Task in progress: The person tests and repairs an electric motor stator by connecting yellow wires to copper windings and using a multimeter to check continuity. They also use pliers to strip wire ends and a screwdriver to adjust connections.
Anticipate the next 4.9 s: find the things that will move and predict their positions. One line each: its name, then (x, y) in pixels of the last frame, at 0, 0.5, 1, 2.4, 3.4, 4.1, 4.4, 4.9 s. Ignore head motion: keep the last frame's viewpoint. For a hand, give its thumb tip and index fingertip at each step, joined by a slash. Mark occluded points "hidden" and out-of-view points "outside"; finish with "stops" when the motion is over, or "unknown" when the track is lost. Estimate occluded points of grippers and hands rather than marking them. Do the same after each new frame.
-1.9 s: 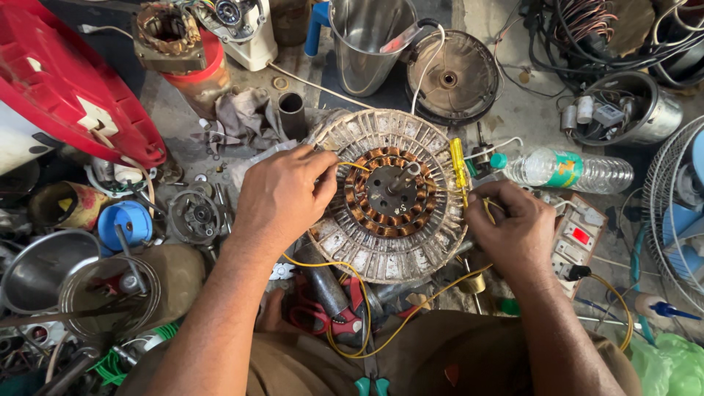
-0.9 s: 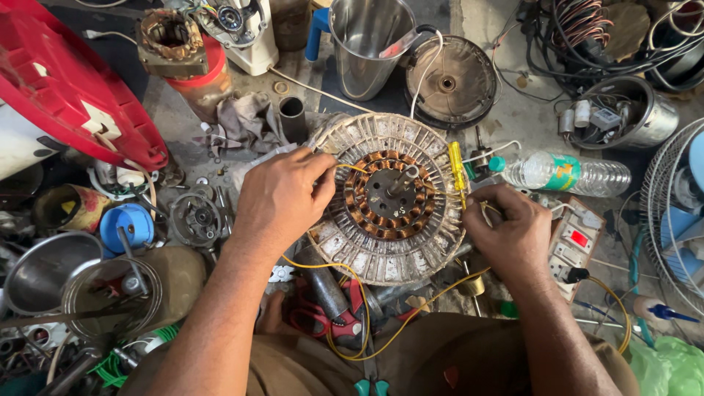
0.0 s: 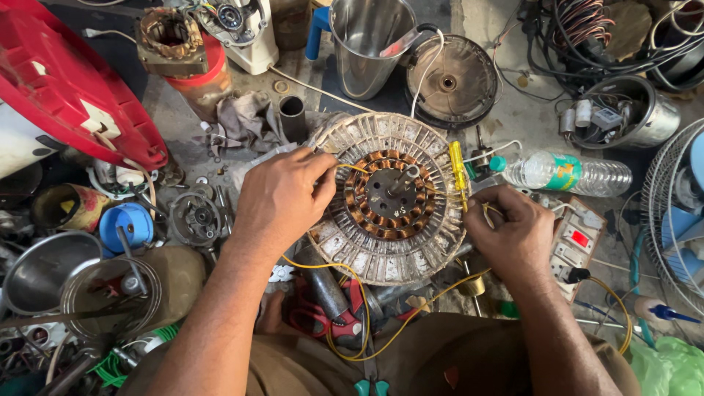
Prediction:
yellow test wire: (454, 285) (454, 285) (453, 285) (444, 295) (444, 294) stops
right hand: (473, 205)/(477, 199) (473, 206)/(476, 201) (469, 204)/(473, 199) (453, 219)/(460, 219) (457, 215)/(462, 216) (457, 218)/(461, 218) (459, 218)/(462, 216) (463, 225)/(467, 228)

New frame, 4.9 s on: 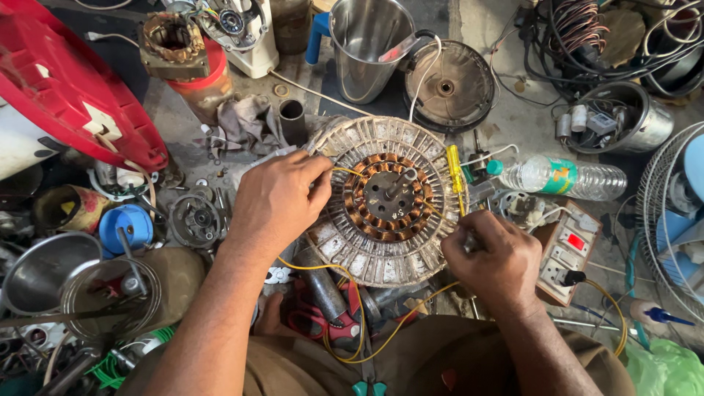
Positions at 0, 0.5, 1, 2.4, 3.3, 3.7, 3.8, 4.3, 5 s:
right hand: (460, 227)/(464, 230) (456, 217)/(459, 216) stops

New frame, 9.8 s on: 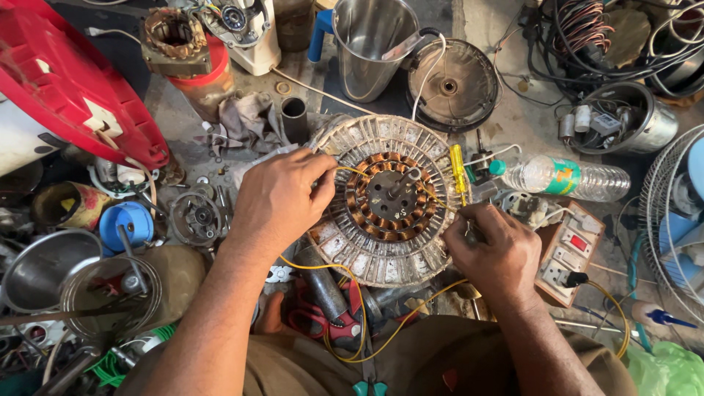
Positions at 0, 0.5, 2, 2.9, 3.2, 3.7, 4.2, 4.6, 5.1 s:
right hand: (461, 216)/(465, 217) (460, 216)/(464, 216) (462, 217)/(465, 217) (467, 223)/(470, 222) (465, 223)/(469, 224) (466, 223)/(471, 224) (469, 231)/(471, 234) (470, 227)/(472, 229) (466, 224)/(469, 224)

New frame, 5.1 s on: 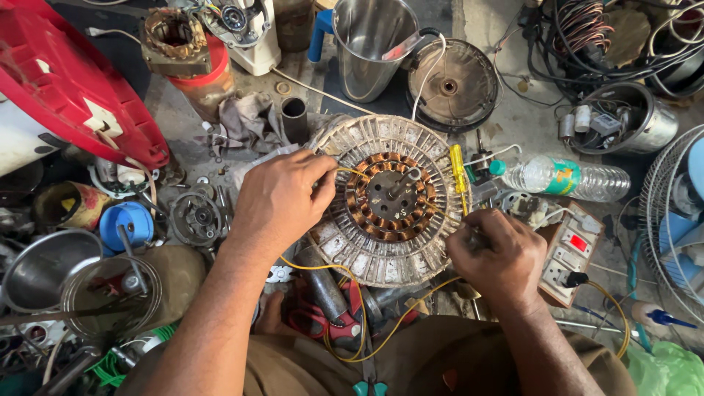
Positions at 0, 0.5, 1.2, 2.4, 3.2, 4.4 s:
left hand: (332, 177)/(329, 167) (333, 177)/(329, 168) (318, 162)/(315, 156) (335, 193)/(334, 185) stops

